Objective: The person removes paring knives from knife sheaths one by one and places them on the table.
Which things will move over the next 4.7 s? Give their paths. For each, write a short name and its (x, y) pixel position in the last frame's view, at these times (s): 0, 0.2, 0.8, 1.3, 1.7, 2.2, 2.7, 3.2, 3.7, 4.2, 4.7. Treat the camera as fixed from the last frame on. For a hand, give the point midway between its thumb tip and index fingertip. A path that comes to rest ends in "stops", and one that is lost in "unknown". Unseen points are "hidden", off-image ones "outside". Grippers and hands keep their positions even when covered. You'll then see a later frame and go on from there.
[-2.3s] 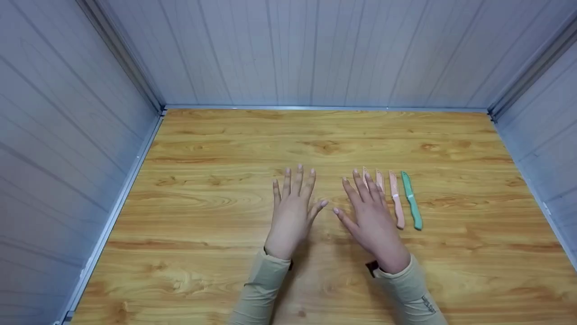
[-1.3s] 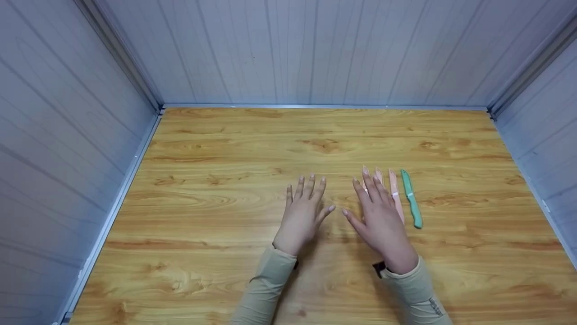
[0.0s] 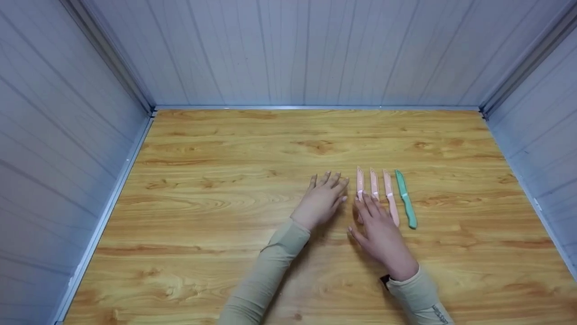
right hand: (349, 212) (347, 214) (349, 212) (353, 212) (352, 212) (352, 211) (351, 207) (349, 202) (352, 200) stops

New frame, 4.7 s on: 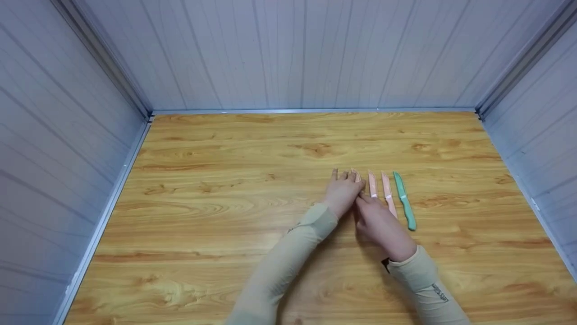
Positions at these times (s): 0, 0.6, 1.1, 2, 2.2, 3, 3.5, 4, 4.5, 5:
pink paring knife with white blade: hidden hidden hidden (343, 191) (341, 193) (333, 195) (332, 196) (333, 197) stops
pink knife sheath: (357, 179) (353, 177) (344, 174) (327, 181) (324, 184) hidden hidden hidden hidden hidden
left hand: (358, 184) (352, 180) (345, 179) (337, 189) (334, 191) (329, 196) (330, 197) (332, 199) stops
right hand: (353, 204) (350, 199) (349, 200) (348, 204) (347, 204) (339, 204) (335, 202) (338, 199) stops

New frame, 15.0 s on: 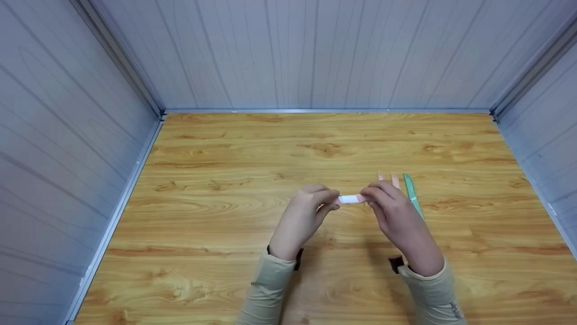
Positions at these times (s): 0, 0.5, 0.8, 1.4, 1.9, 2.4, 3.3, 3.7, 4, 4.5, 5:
pink paring knife with white blade: (360, 199) (361, 198) (361, 199) (365, 197) (366, 197) (371, 194) (366, 194) (362, 195) (359, 196) (356, 198) (355, 200)
left hand: (336, 200) (337, 200) (335, 200) (332, 198) (332, 198) (323, 193) (324, 192) (320, 191) (318, 197) (325, 197) (324, 191)
right hand: (359, 196) (360, 196) (361, 197) (364, 195) (365, 195) (372, 192) (363, 195) (357, 196) (351, 195) (347, 199) (347, 201)

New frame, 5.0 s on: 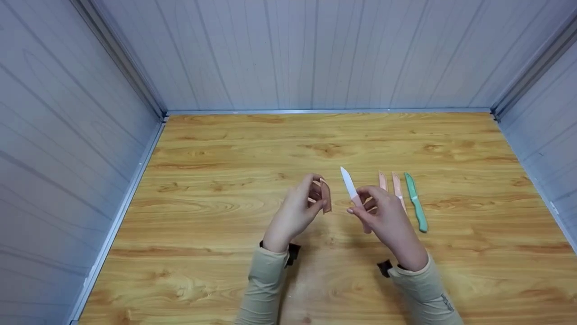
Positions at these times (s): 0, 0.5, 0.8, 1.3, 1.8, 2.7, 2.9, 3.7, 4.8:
pink paring knife with white blade: (356, 200) (355, 200) (354, 200) (344, 205) (337, 210) (320, 206) (315, 206) (300, 203) (296, 202)
pink knife sheath: (325, 196) (324, 197) (322, 198) (319, 197) (312, 199) (292, 205) (287, 202) (275, 202) (276, 202)
left hand: (325, 191) (323, 189) (319, 189) (314, 188) (305, 190) (287, 197) (281, 194) (269, 194) (270, 196)
right hand: (348, 201) (348, 200) (347, 199) (337, 203) (331, 210) (314, 204) (309, 204) (293, 201) (290, 200)

